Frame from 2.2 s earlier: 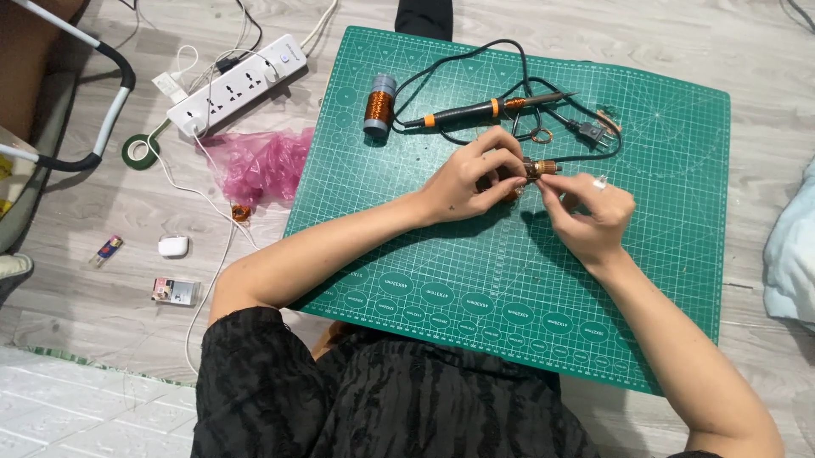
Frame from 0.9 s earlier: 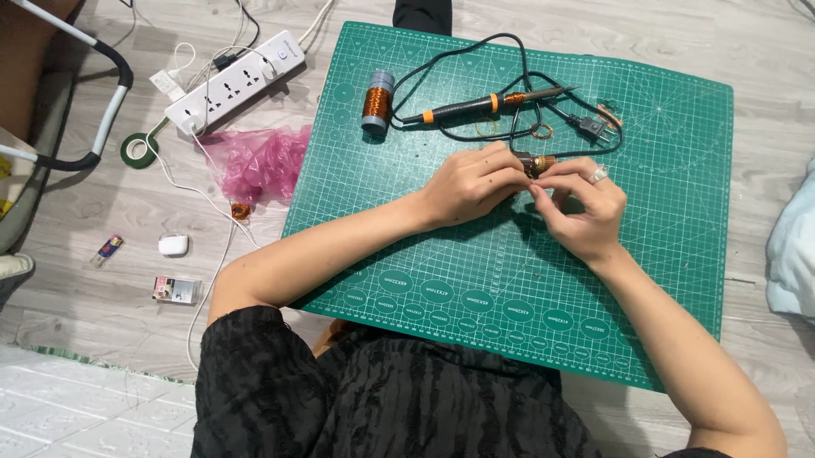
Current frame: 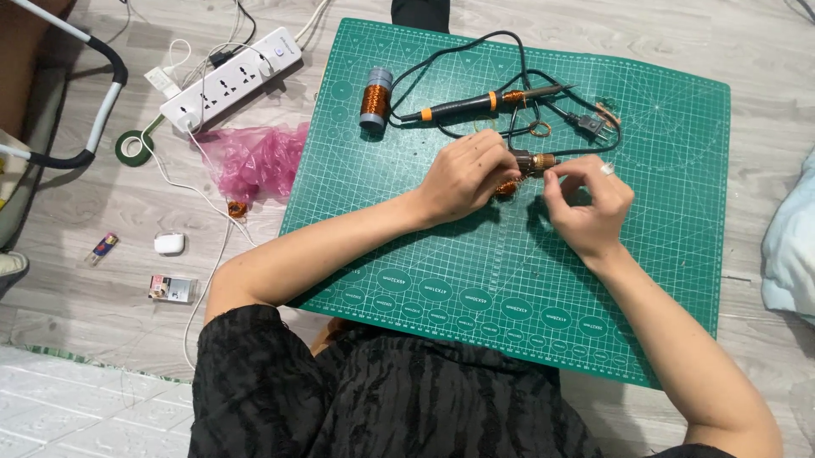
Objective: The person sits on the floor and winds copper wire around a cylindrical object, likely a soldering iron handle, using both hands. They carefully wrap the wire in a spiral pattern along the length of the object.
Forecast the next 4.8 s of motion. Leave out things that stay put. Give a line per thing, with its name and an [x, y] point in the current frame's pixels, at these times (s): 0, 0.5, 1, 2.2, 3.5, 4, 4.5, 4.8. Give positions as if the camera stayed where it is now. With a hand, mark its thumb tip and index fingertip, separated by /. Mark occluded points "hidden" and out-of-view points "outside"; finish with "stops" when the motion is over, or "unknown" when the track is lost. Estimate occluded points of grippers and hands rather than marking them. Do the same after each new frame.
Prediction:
left hand: [518, 167]/[513, 167] [528, 180]/[524, 177] [520, 169]/[520, 161] [528, 176]/[525, 165] [529, 240]/[529, 236] [526, 230]/[521, 227] [510, 282]/[530, 280] [525, 304]/[535, 341]
right hand: [552, 165]/[551, 173] [548, 167]/[550, 174] [558, 163]/[558, 170] [557, 165]/[559, 174] [569, 155]/[570, 162] [562, 159]/[563, 163] [578, 150]/[575, 151] [580, 149]/[578, 149]

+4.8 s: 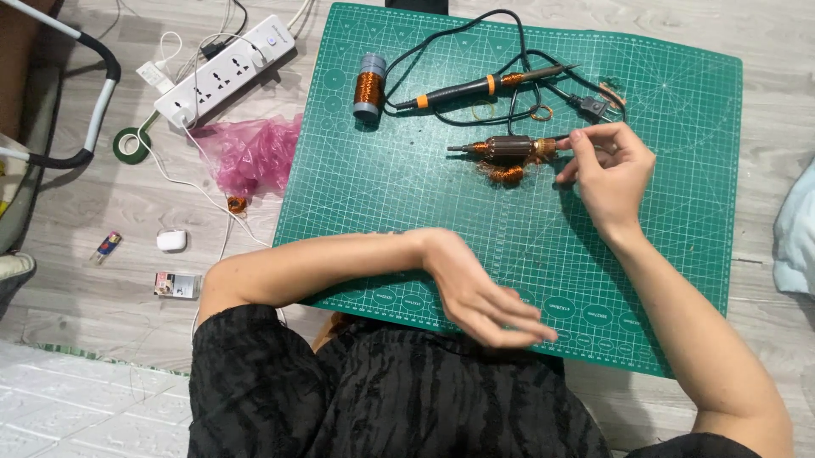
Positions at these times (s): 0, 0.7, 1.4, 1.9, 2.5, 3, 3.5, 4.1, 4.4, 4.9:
cylindrical motor armature: [508, 149] [508, 149] [508, 149] [508, 149] [508, 149] [514, 141] [513, 137] [500, 100] [520, 139] [502, 147]
left hand: [523, 296]/[534, 333] [519, 275]/[520, 289] [527, 203]/[555, 164] [526, 196]/[557, 163] [522, 179]/[548, 154] [493, 143]/[511, 118] [506, 143]/[517, 108] [488, 101]/[503, 68] [501, 118]/[533, 104] [501, 128]/[528, 112]
right hand: [577, 133]/[574, 133] [566, 138]/[567, 141] [550, 155]/[546, 159] [547, 158]/[545, 159] [588, 166]/[553, 153] [587, 139]/[565, 132] [576, 122]/[577, 117] [590, 121]/[591, 108] [586, 119]/[601, 102] [577, 125]/[584, 109]

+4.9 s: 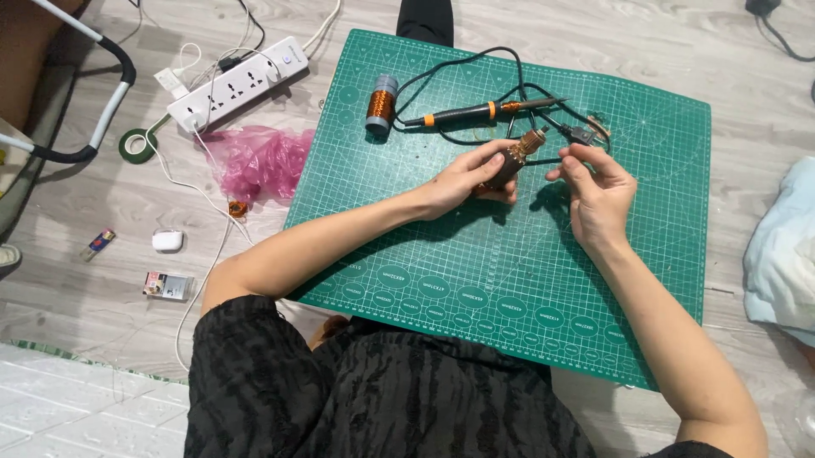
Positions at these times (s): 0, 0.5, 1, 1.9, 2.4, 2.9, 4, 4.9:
cylindrical motor armature: [504, 168] [502, 161] [503, 162] [506, 172] [506, 171] [504, 175] [501, 199] [502, 185]
left hand: [501, 155]/[525, 143] [505, 164]/[525, 140] [509, 166]/[525, 142] [516, 167]/[526, 167] [520, 171]/[525, 153] [517, 171]/[514, 167] [523, 204]/[522, 195] [518, 185]/[517, 179]
right hand: [567, 159]/[573, 145] [572, 160]/[577, 142] [551, 167]/[552, 159] [531, 185]/[530, 181] [530, 186]/[531, 183] [528, 189]/[527, 185] [530, 188]/[530, 180] [530, 193]/[536, 184]

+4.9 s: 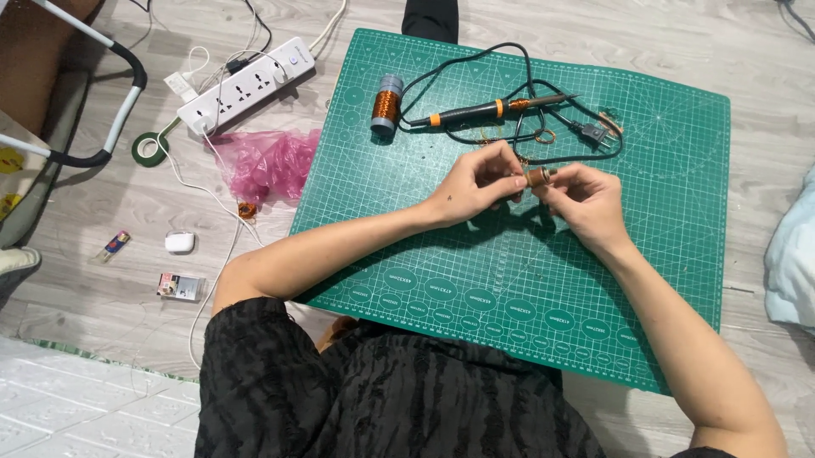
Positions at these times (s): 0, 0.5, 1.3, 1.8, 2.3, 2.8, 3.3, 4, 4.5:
cylindrical motor armature: [506, 183] [503, 176] [505, 178] [504, 178] [505, 181] [504, 191] [505, 207] [502, 201] [505, 216]
tangled copper wire bundle: [485, 141] [485, 142] [485, 142] [486, 143] [487, 145] [489, 146] [490, 154] [487, 153] [501, 159]
left hand: [523, 183]/[521, 177] [516, 170]/[514, 163] [524, 180]/[523, 170] [519, 174]/[520, 168] [522, 179]/[520, 171] [525, 191]/[525, 184] [528, 211]/[531, 192] [526, 206]/[533, 181] [527, 223]/[535, 195]
right hand: [536, 190]/[542, 181] [533, 194]/[543, 188] [533, 189]/[544, 185] [536, 190]/[545, 188] [532, 192]/[543, 187] [535, 192]/[536, 185] [542, 191]/[546, 182] [536, 191]/[539, 199] [548, 196]/[547, 188]

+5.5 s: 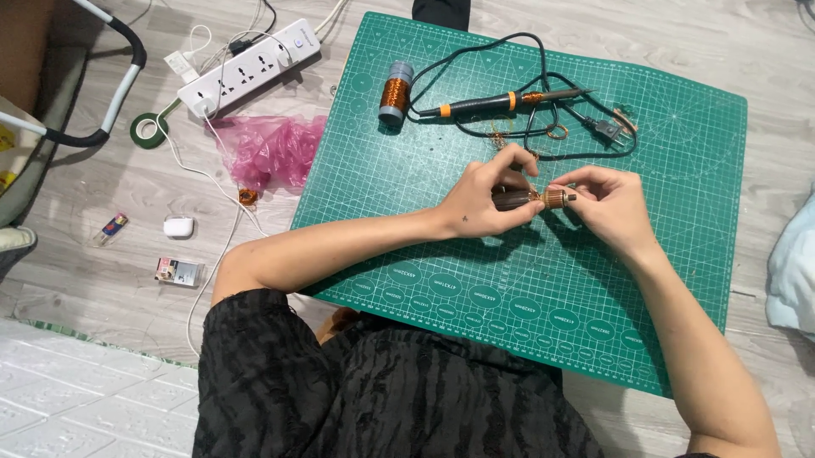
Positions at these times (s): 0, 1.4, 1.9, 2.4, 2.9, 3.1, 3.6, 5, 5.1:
cylindrical motor armature: [513, 200] [516, 202] [516, 203] [517, 204] [517, 208] [517, 211] [517, 212] [509, 169] [509, 169]
left hand: [538, 204]/[535, 176] [541, 206]/[542, 197] [541, 208]/[544, 198] [541, 209]/[543, 200] [541, 215]/[542, 206] [542, 217]/[543, 208] [534, 213]/[536, 208] [530, 168]/[533, 161] [530, 169]/[534, 163]
right hand: [551, 194]/[554, 185] [551, 193]/[554, 183] [552, 193]/[553, 183] [554, 194]/[553, 185] [554, 194]/[553, 184] [555, 193]/[555, 183] [560, 177]/[568, 188] [555, 188]/[537, 184] [552, 189]/[534, 184]

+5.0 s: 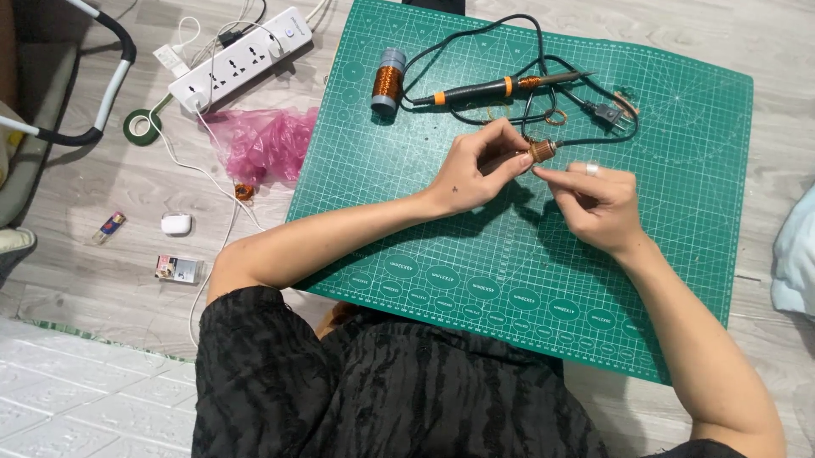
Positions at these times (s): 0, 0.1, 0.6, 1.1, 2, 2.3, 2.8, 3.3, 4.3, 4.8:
cylindrical motor armature: [506, 159] [505, 159] [508, 185] [511, 204] [505, 169] [504, 181] [511, 198] [512, 196] [511, 192] [514, 202]
left hand: [527, 157]/[530, 150] [527, 159]/[530, 152] [534, 187]/[536, 181] [533, 209]/[531, 205] [528, 166]/[527, 159] [531, 181]/[532, 173] [538, 208]/[543, 171] [533, 207]/[541, 187] [534, 195]/[534, 192] [536, 211]/[546, 175]
right hand: [553, 178]/[535, 173] [549, 179]/[531, 174] [564, 187]/[551, 173] [550, 174]/[545, 175] [547, 177]/[541, 180] [553, 182]/[542, 181] [550, 171]/[570, 175] [551, 167]/[586, 197] [555, 189]/[540, 182] [555, 168]/[577, 181]

